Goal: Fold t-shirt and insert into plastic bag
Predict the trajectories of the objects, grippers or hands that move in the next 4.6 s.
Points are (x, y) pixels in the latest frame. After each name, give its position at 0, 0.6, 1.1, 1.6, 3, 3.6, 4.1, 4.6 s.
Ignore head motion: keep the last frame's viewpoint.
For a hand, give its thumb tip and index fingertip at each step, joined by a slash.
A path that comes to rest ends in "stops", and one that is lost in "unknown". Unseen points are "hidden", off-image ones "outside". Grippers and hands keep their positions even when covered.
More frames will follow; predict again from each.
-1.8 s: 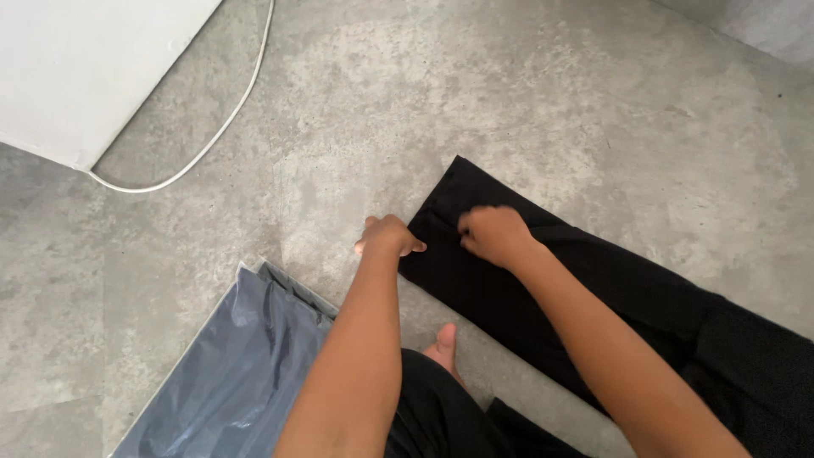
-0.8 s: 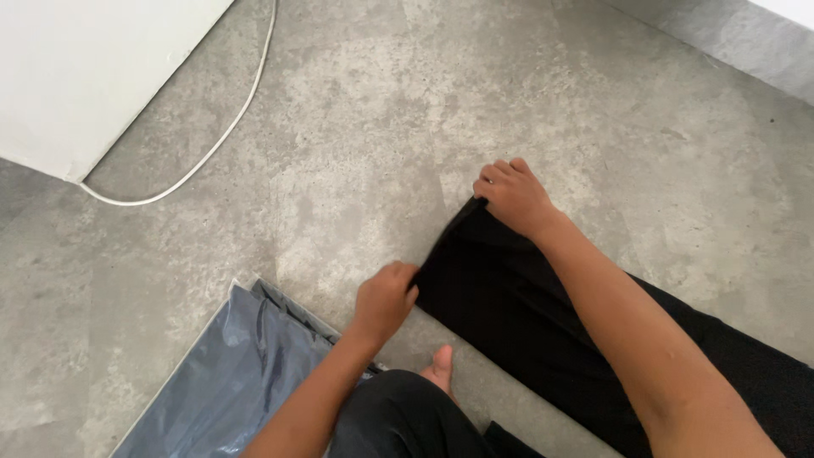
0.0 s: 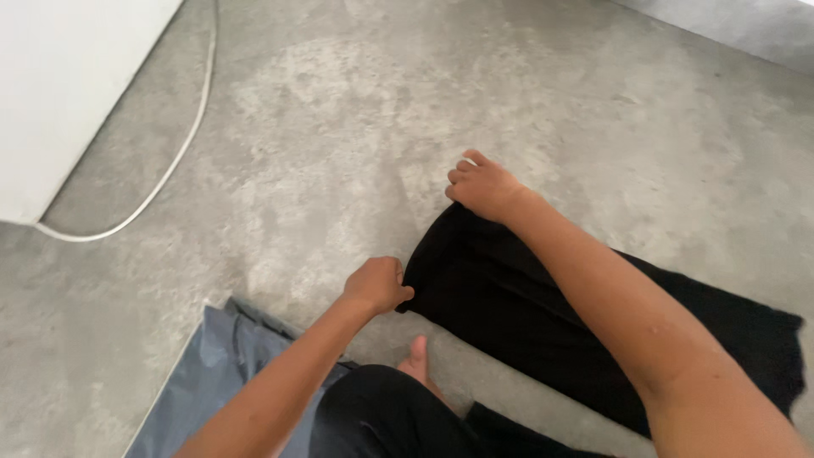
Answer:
black t-shirt: (591, 318) (698, 359) (721, 378) (713, 372) (693, 365) (709, 366) (716, 363) (699, 369)
left hand: (409, 293)/(396, 292) (714, 453)/(713, 443) outside (689, 332)/(671, 279) (617, 285)/(601, 259) (624, 389)/(631, 352) (629, 406)/(636, 363) (621, 399)/(629, 374)
right hand: (463, 196)/(461, 195) (757, 292)/(771, 309) outside (713, 348)/(734, 313) (752, 331)/(768, 298) (614, 245)/(622, 248) (589, 267)/(588, 229) (708, 318)/(717, 287)

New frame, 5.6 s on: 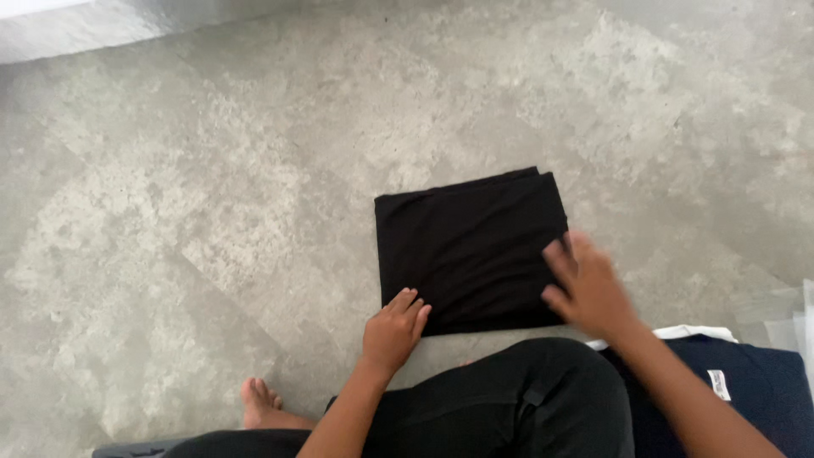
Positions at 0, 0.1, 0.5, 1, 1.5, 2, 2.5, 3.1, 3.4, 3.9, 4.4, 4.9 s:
black t-shirt: (473, 254) (473, 254) (473, 254) (472, 254) (422, 184) (381, 261) stops
left hand: (431, 310)/(424, 300) (431, 285)/(427, 258) (464, 260)/(427, 203) (390, 209)/(382, 200) (311, 159)/(305, 121) (301, 318)/(300, 316) (360, 306)/(310, 280) (373, 300)/(304, 280) (375, 303)/(305, 281) (370, 298)/(305, 279) (326, 291)/(303, 268) (343, 288)/(316, 263)
right hand: (546, 291)/(548, 245) (514, 315)/(503, 275) (532, 210)/(547, 177) (524, 187)/(528, 172) (525, 154)/(511, 119) (473, 323)/(473, 297) (442, 236)/(461, 207) (356, 178)/(381, 142) (341, 226)/(335, 192) (347, 225)/(356, 186) (366, 282)/(367, 239) (397, 233)/(397, 211)

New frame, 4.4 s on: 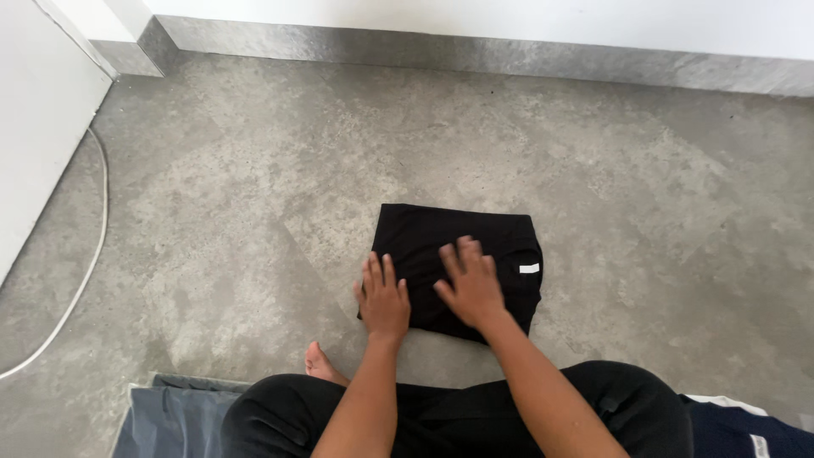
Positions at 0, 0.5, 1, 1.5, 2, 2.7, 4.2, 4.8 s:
left hand: (401, 281)/(386, 257) (415, 284)/(396, 257) (416, 285)/(396, 257) (409, 298)/(374, 266) (474, 324)/(425, 292) (421, 316)/(413, 286) (430, 322)/(367, 304) (428, 361)/(384, 325)
right hand: (436, 284)/(446, 248) (470, 250)/(474, 233) (514, 216)/(539, 200) (513, 267)/(512, 242) (523, 272)/(532, 272) (508, 334)/(509, 330) (500, 275)/(520, 254) (478, 296)/(488, 275)

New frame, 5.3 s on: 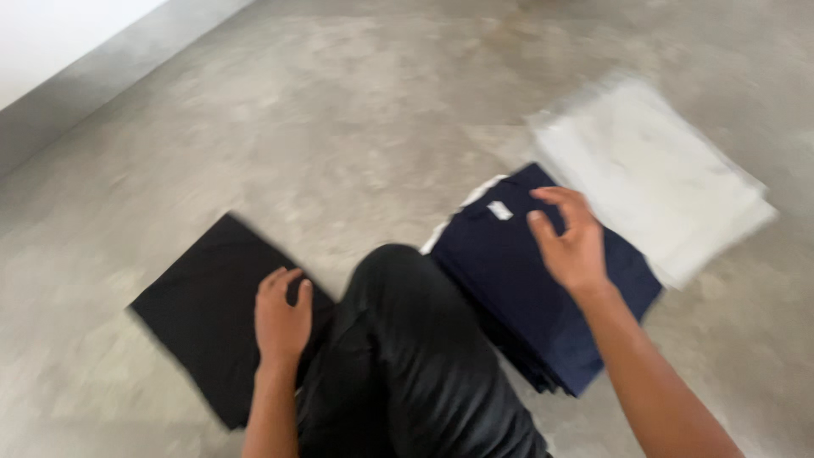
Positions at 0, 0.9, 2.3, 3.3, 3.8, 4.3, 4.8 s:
black t-shirt: (229, 318) (229, 318) (229, 318) (229, 318) (229, 318) (308, 258) (281, 270)
clear plastic bag: (655, 176) (702, 156) outside (619, 164) (332, 155) outside outside
left hand: (305, 286)/(300, 273) (569, 157)/(541, 139) (570, 162)/(576, 140) (575, 221)/(554, 197) (357, 209)/(334, 182) (215, 245)/(196, 238) (194, 227)/(197, 236)
right hand: (537, 213)/(535, 195) (666, 300)/(688, 289) (700, 233)/(676, 225) (594, 227)/(596, 234) (486, 195)/(495, 188) (299, 172)/(319, 162) (245, 206)/(230, 205)

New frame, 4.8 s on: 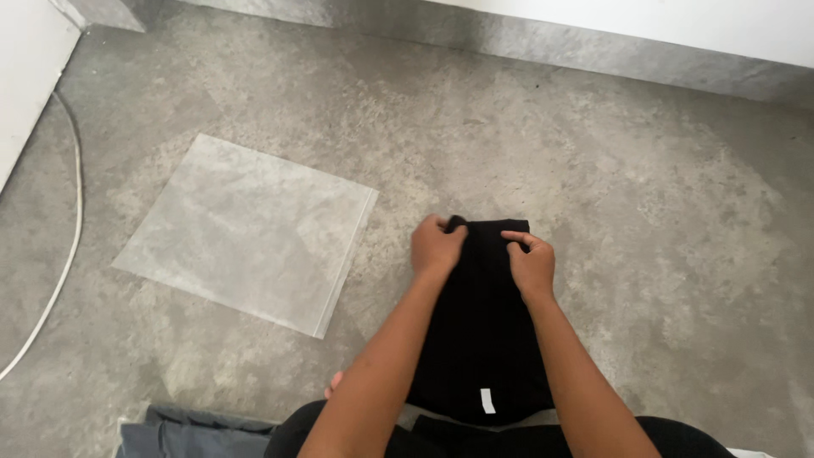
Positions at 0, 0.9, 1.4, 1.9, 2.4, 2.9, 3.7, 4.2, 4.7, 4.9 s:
black t-shirt: (483, 318) outside (773, 424) hidden hidden outside outside outside hidden outside
clear plastic bag: (252, 233) (252, 233) (247, 315) (375, 304) (471, 329) (576, 423) outside (393, 336) outside (413, 413)
left hand: (463, 228)/(451, 230) (380, 263)/(371, 248) (380, 287)/(371, 258) (414, 292)/(410, 289) (436, 299)/(429, 283) (459, 338)/(467, 289) (496, 328)/(509, 309) (381, 254)/(345, 253) (373, 269)/(342, 252) (357, 265)/(332, 249)
right hand: (511, 249)/(500, 236) (570, 263)/(575, 262) (749, 288)/(754, 288) (534, 329)/(521, 312) (541, 316)/(528, 299) (486, 344)/(470, 332) (483, 268)/(489, 263) (438, 272)/(448, 260) (471, 337)/(472, 322) (492, 334)/(500, 313)

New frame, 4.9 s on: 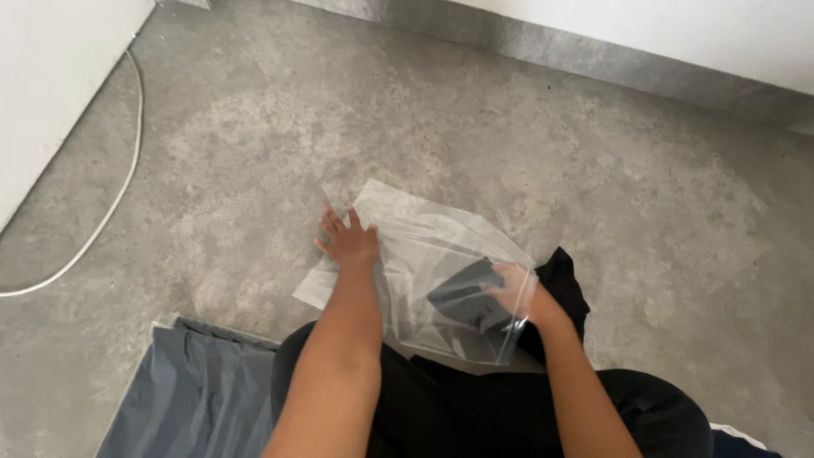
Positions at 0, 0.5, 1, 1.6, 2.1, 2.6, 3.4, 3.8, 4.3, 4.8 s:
black t-shirt: (515, 309) (515, 286) (494, 281) (493, 269) (493, 261) (498, 256) (476, 272) (468, 279) (486, 290) (486, 266)
clear plastic bag: (417, 271) (428, 213) (412, 201) (411, 191) (424, 183) (442, 178) (461, 178) (451, 184) (497, 215) (494, 215)
left hand: (371, 226)/(349, 211) (469, 245)/(455, 222) (504, 262)/(487, 230) (498, 274)/(478, 247) (489, 290)/(473, 259) (485, 283)/(465, 255) (469, 277)/(453, 254) (401, 243)/(385, 242) (431, 271)/(415, 272) (437, 279)/(419, 273)
right hand: (486, 288)/(495, 275) (445, 237)/(455, 241) (466, 223)/(473, 201) (461, 242)/(460, 212) (478, 256)/(475, 223) (526, 252)/(537, 243) (534, 291)/(554, 292) (528, 251)/(531, 251) (558, 308)/(554, 309) (536, 295)/(542, 299)

